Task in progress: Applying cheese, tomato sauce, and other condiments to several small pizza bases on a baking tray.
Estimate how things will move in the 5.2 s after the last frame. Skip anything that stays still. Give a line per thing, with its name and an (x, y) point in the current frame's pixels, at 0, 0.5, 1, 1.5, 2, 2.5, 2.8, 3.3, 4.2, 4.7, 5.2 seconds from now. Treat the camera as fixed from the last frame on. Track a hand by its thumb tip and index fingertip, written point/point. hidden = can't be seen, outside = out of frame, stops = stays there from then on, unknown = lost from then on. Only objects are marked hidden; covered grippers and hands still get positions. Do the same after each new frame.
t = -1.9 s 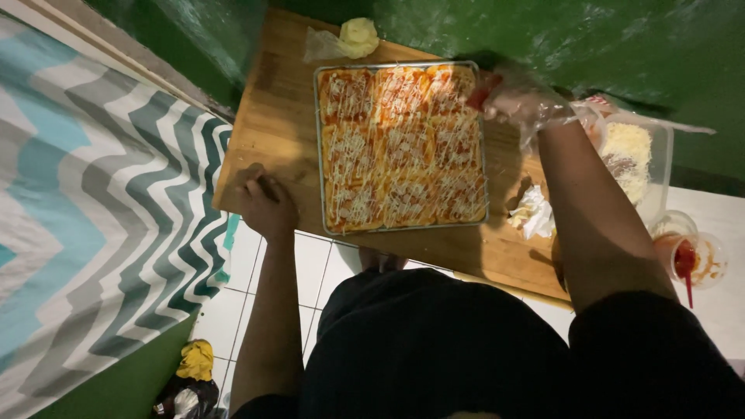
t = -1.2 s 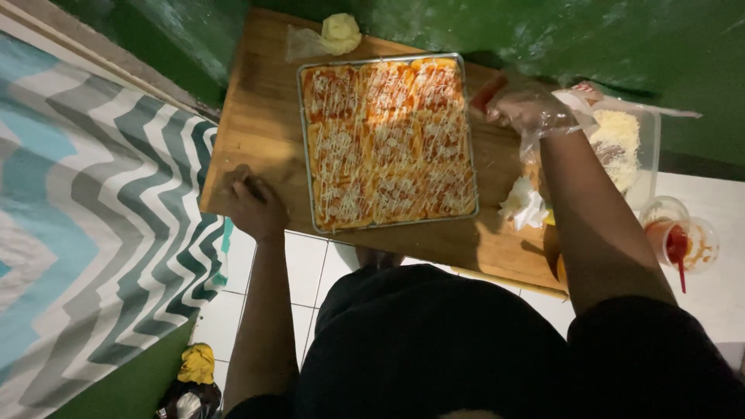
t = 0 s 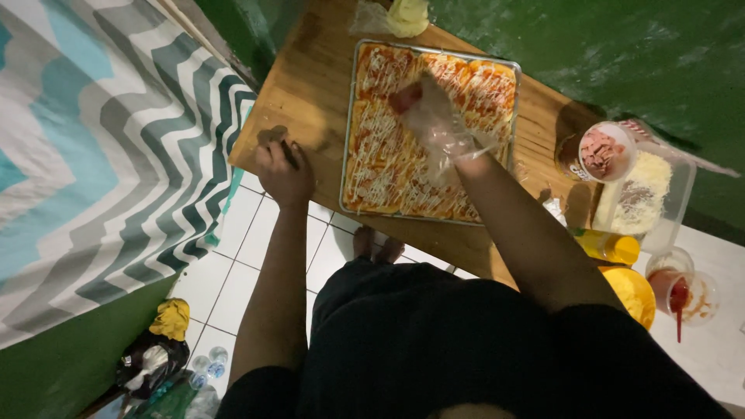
red sauce piping bag: (405, 99) (411, 138) (431, 128) (463, 117) (466, 142) (497, 127) (494, 149) (539, 133) (542, 160) (428, 164) (394, 154)
right hand: (396, 130)/(399, 115) (423, 149)/(414, 118) (438, 159)/(426, 119) (457, 150)/(448, 115) (473, 153)/(470, 129) (489, 146)/(491, 124) (503, 141)/(499, 126) (561, 188)/(523, 174) (574, 191)/(540, 173) (449, 178)/(436, 163) (375, 189)/(376, 158)

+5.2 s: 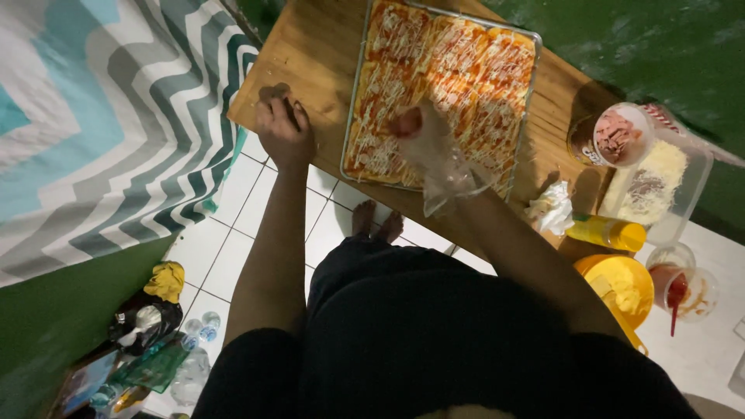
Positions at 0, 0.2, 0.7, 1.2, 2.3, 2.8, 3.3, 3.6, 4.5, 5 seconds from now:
red sauce piping bag: (406, 121) (398, 152) (425, 143) (446, 134) (466, 131) (475, 151) (478, 177) (490, 159) (521, 161) (543, 165)
left hand: (296, 104)/(285, 95) (294, 105)/(283, 90) (294, 105)/(281, 90) (292, 105)/(277, 98) (291, 103)/(278, 98) (291, 103)/(279, 98) (290, 103)/(275, 101) (288, 101)/(275, 98) (286, 103)/(270, 100) (281, 104)/(261, 96)
right hand: (385, 158)/(387, 125) (394, 163)/(394, 133) (426, 140)/(419, 136) (439, 142)/(439, 125) (456, 148)/(461, 121) (470, 169)/(468, 143) (478, 183)/(477, 165) (478, 166)/(490, 134) (503, 180)/(501, 170) (525, 181)/(527, 159)

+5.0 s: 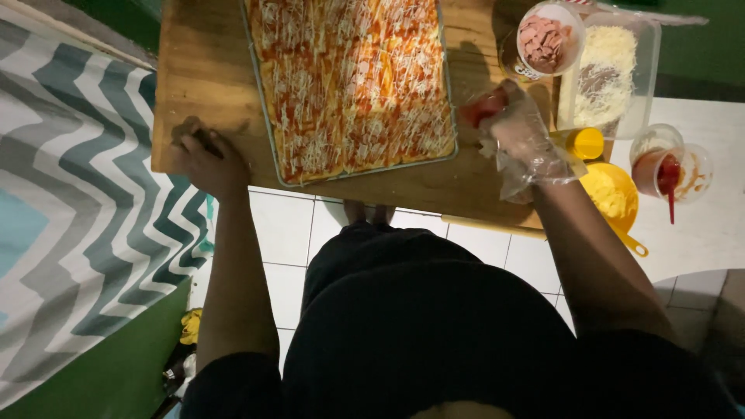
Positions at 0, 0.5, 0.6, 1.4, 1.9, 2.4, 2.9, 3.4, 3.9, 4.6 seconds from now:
red sauce piping bag: (484, 107) (479, 140) (487, 132) (532, 131) (538, 63) outside (475, 0) outside outside outside
yellow seasoning shaker bottle: (579, 143) (579, 143) (579, 143) (579, 143) (579, 143) (579, 143) (579, 143) (579, 143) (561, 135) (442, 119)
left hand: (212, 134)/(189, 134) (212, 133)/(195, 133) (213, 134)/(196, 134) (211, 131)/(196, 127) (218, 127)/(204, 118) (221, 125)/(207, 115) (224, 126)/(211, 115) (224, 127)/(209, 118) (213, 134)/(196, 132) (430, 171)/(418, 93)
right hand: (475, 128)/(472, 103) (485, 151)/(477, 136) (488, 147)/(485, 133) (524, 148)/(511, 113) (551, 62)/(520, 51) outside (477, 3)/outside (481, 15)/outside (544, 134)/(620, 125) (463, 129)/(497, 84)

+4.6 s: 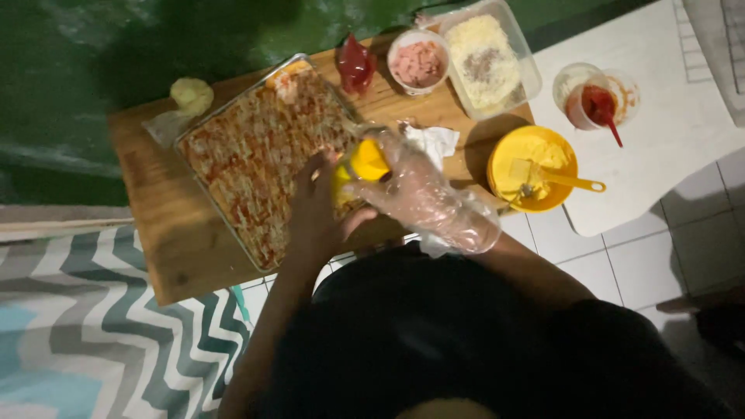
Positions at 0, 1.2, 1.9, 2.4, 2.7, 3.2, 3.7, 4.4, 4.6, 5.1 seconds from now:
yellow seasoning shaker bottle: (359, 169) (277, 104) (221, 114) (201, 122) (211, 118) (213, 121) (246, 105) (285, 92) (270, 73) (258, 91)
left hand: (368, 216)/(324, 161) (230, 229)/(185, 235) (218, 229)/(197, 233) (220, 230)/(197, 234) (225, 231)/(199, 234) (226, 231)/(203, 237) (225, 233)/(201, 237) (223, 237)/(197, 242) (220, 232)/(195, 237) (226, 232)/(206, 239)
right hand: (353, 184)/(363, 138) (281, 125)/(281, 95) (212, 131)/(197, 98) (208, 149)/(172, 122) (206, 143)/(197, 119) (215, 145)/(203, 113) (256, 124)/(239, 90) (287, 97)/(278, 71) (273, 92)/(262, 44) (265, 91)/(247, 77)

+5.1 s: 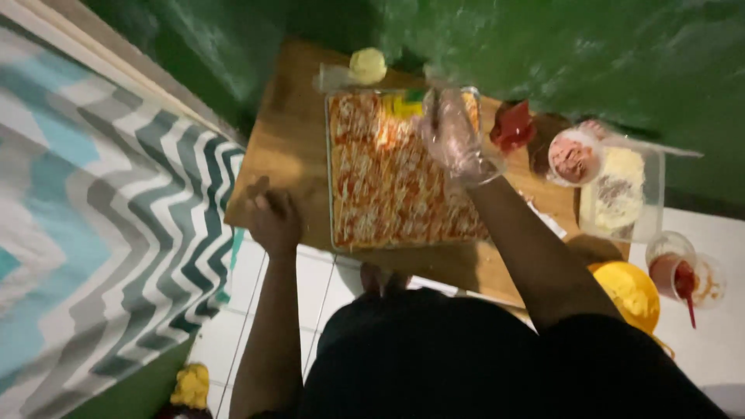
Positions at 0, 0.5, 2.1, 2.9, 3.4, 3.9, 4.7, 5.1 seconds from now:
yellow seasoning shaker bottle: (409, 105) (408, 122) (423, 82) (489, 79) (489, 86) (472, 90) (486, 108) (493, 110)
right hand: (425, 111)/(431, 94) (420, 131)/(438, 104) (461, 97)/(428, 80) (491, 105)/(533, 82) (503, 114)/(544, 88) (486, 111)/(514, 80) (498, 118)/(545, 93) (507, 139)/(534, 107)

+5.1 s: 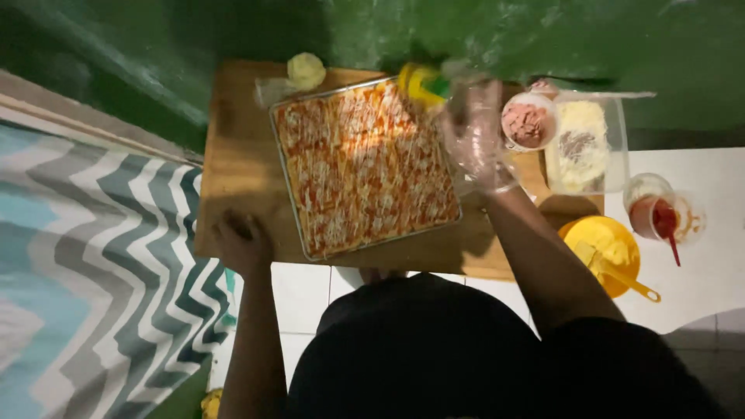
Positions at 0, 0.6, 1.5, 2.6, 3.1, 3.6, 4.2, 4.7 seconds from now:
yellow seasoning shaker bottle: (426, 85) (422, 101) (411, 126) (419, 139) (416, 128) (415, 160) (425, 182) (420, 189)
left hand: (254, 217)/(235, 217) (253, 221)/(231, 220) (247, 214)/(221, 213) (246, 206)/(218, 204) (246, 208)/(225, 204) (246, 208)/(227, 202) (244, 213)/(223, 210) (242, 205)/(217, 200)
right hand: (449, 110)/(463, 73) (487, 81)/(444, 68) (430, 150)/(435, 118) (432, 143)/(444, 109) (450, 117)/(442, 102) (423, 167)/(423, 130) (432, 198)/(450, 170) (434, 210)/(442, 185)

